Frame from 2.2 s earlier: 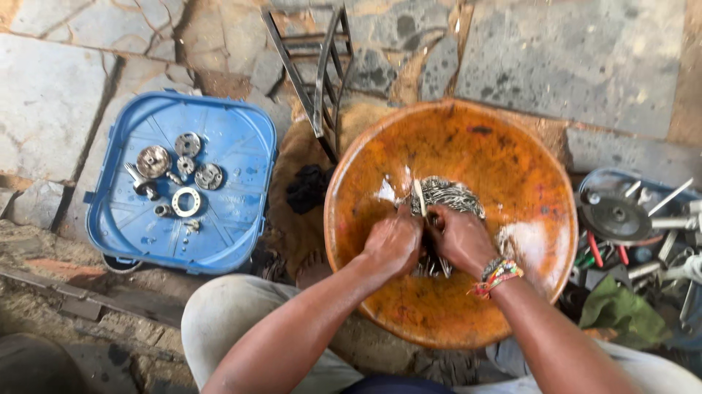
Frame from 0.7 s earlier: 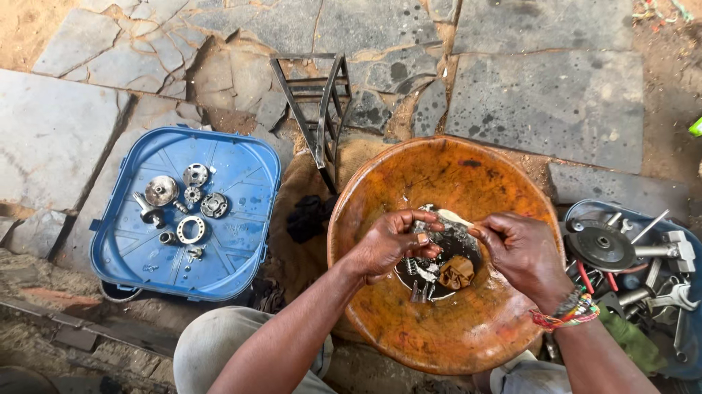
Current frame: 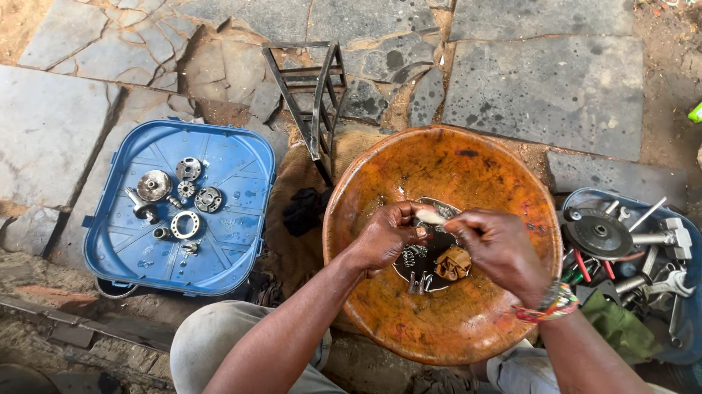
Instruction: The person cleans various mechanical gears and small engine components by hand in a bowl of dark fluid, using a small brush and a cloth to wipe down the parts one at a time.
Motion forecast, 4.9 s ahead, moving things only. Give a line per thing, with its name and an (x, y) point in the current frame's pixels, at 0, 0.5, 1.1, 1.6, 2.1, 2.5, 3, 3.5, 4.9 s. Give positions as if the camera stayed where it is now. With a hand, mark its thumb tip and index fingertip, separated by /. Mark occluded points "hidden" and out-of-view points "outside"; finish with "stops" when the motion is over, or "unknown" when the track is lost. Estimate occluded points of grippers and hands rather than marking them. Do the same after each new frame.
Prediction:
small white toothbrush: (437, 219) (442, 217) (449, 243) (438, 227) (450, 218) (453, 242) (444, 227) (447, 241) (439, 231)
small dark metal gear: (418, 223) (417, 220) (417, 215) (417, 227) (415, 216) (417, 216) (411, 220) (410, 211) (412, 218)
left hand: (427, 232)/(435, 215) (420, 224)/(431, 209) (419, 222)/(422, 200) (421, 232)/(428, 218) (416, 220)/(424, 205) (418, 229)/(421, 208) (416, 226)/(424, 212) (407, 211)/(417, 199) (417, 221)/(422, 202)
right hand: (457, 228)/(451, 226) (455, 225)/(455, 225) (461, 248)/(465, 255) (448, 228)/(460, 242) (459, 220)/(475, 238) (464, 240)/(468, 244) (452, 229)/(469, 245) (459, 248)/(468, 256) (446, 233)/(466, 260)

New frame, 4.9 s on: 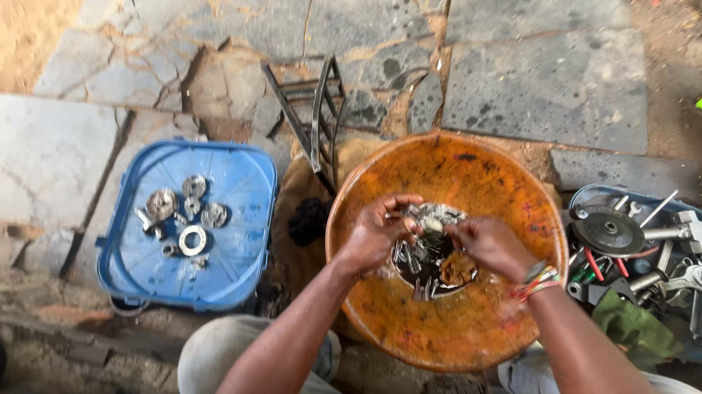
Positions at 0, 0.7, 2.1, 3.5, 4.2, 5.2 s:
small white toothbrush: (440, 227) (425, 211) (425, 208) (455, 221) (444, 221) (414, 218)
small dark metal gear: (410, 216) (409, 216) (409, 210) (402, 202) (397, 205) (402, 222)
left hand: (415, 218)/(420, 199) (413, 213)/(418, 197) (400, 203)/(413, 193) (388, 191)/(403, 193) (388, 193)/(397, 194) (392, 201)/(412, 206)
right hand: (446, 229)/(468, 255) (432, 212)/(444, 221) (438, 214)/(450, 233) (466, 226)/(475, 237) (454, 230)/(460, 243) (428, 228)/(433, 233)

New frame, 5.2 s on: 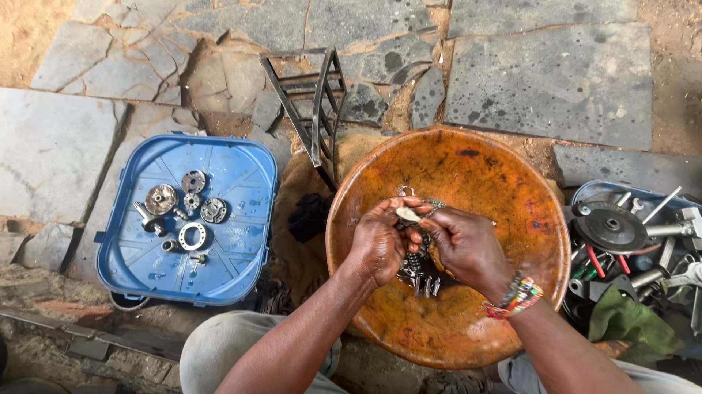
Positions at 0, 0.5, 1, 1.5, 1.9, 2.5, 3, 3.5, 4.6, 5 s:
small white toothbrush: (414, 217) (425, 224) (450, 234) (429, 223) (437, 229) (422, 208) (416, 219) (454, 236) (415, 217) (428, 228)
small dark metal gear: (401, 221) (395, 218) (397, 215) (398, 223) (395, 213) (392, 202) (396, 218) (391, 217) (393, 215) (389, 209)
left hand: (391, 200)/(411, 204) (384, 194)/(401, 202) (392, 197)/(401, 198) (387, 200)/(400, 205) (387, 187)/(402, 196) (380, 188)/(393, 189) (383, 199)/(404, 205) (378, 200)/(397, 204) (382, 200)/(397, 202) (373, 187)/(390, 196)
right hand: (428, 227)/(432, 231) (436, 228)/(447, 235) (456, 238)/(473, 254) (440, 228)/(452, 242) (444, 229)/(449, 233) (434, 217)/(439, 230) (428, 231)/(433, 236) (461, 241)/(472, 249) (436, 232)/(438, 247) (438, 239)/(449, 252)

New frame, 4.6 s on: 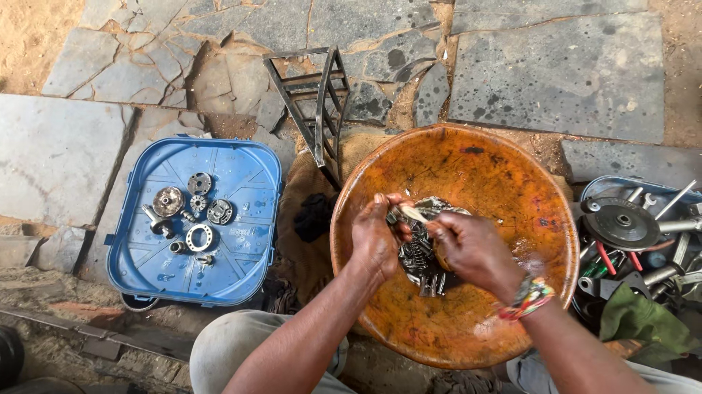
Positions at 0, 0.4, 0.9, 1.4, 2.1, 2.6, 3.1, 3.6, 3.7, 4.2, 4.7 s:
small white toothbrush: (418, 216) (431, 227) (461, 225) (415, 218) (451, 232) (405, 212) (399, 217) (398, 221) (399, 220) (406, 228) (435, 228)
left hand: (384, 200)/(398, 202) (373, 187)/(391, 196) (391, 200)/(399, 198) (385, 202)/(402, 202) (379, 189)/(395, 199) (377, 192)/(394, 200) (377, 193)/(392, 199) (387, 202)/(402, 212) (376, 194)/(390, 203) (363, 187)/(382, 193) (384, 191)/(395, 200)
right hand: (439, 231)/(442, 245) (442, 237)/(452, 251) (470, 230)/(483, 245) (424, 228)/(435, 240) (465, 241)/(467, 245) (437, 232)/(406, 211) (439, 249)/(409, 228) (435, 253)/(407, 230) (436, 258)/(412, 230) (442, 259)/(411, 231) (453, 251)/(442, 232)

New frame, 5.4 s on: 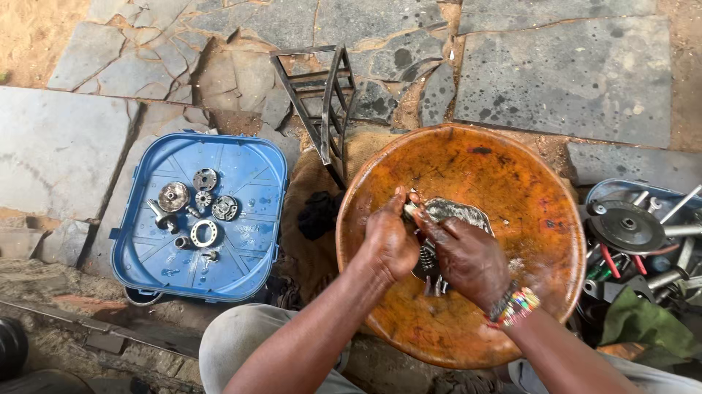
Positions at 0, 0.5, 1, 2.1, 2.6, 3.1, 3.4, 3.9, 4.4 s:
small white toothbrush: (415, 212) (449, 225) (412, 216) (436, 232) (433, 198) (418, 212) (432, 211) (441, 201) (450, 203)
small dark metal gear: (408, 210) (405, 202) (404, 215) (395, 201) (406, 210) (412, 209) (404, 198) (428, 206) (428, 179)
left hand: (395, 187)/(409, 194) (394, 181)/(402, 195) (395, 200)/(413, 192) (370, 172)/(393, 179) (388, 183)/(409, 188) (385, 172)/(417, 179) (379, 172)/(407, 183) (418, 192)/(440, 192) (411, 172)/(435, 176)
right hand: (439, 240)/(421, 218) (468, 243)/(454, 225) (432, 241)/(416, 222) (459, 254)/(440, 231) (451, 228)/(439, 200) (438, 248)/(424, 224) (450, 244)/(434, 217) (461, 232)/(448, 199) (464, 235)/(452, 205)

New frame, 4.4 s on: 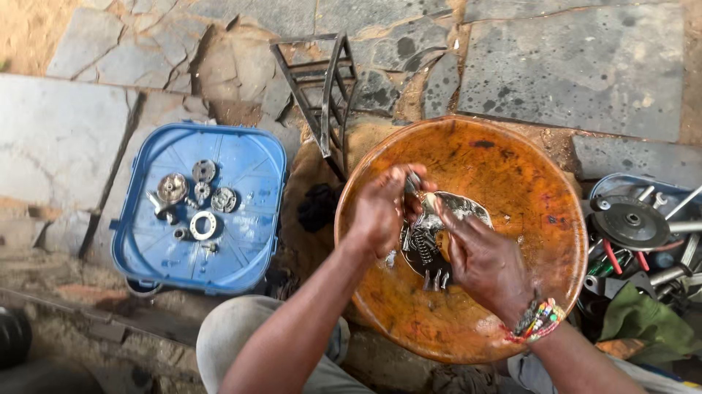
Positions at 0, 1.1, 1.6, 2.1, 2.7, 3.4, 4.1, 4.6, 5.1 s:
small white toothbrush: (435, 205) (419, 223) (441, 218) (422, 194) (423, 192) (423, 189) (438, 218) (419, 204) (427, 193)
small dark metal gear: (412, 182) (399, 206) (403, 193) (417, 201) (418, 205) (418, 204) (403, 188) (411, 203) (405, 199)
left hand: (395, 176)/(419, 179) (386, 188)/(406, 195) (389, 184)/(394, 184) (416, 201)/(419, 192) (419, 206)/(422, 201) (416, 200)/(418, 202) (395, 185)/(401, 177) (404, 194)/(416, 191) (419, 210)/(426, 206)
right hand: (451, 235)/(437, 206) (430, 248)/(418, 224) (456, 240)/(442, 219) (438, 224)/(427, 190) (436, 226)/(425, 193) (437, 223)/(427, 191) (450, 239)/(438, 214) (438, 232)/(422, 212) (443, 224)/(431, 191)

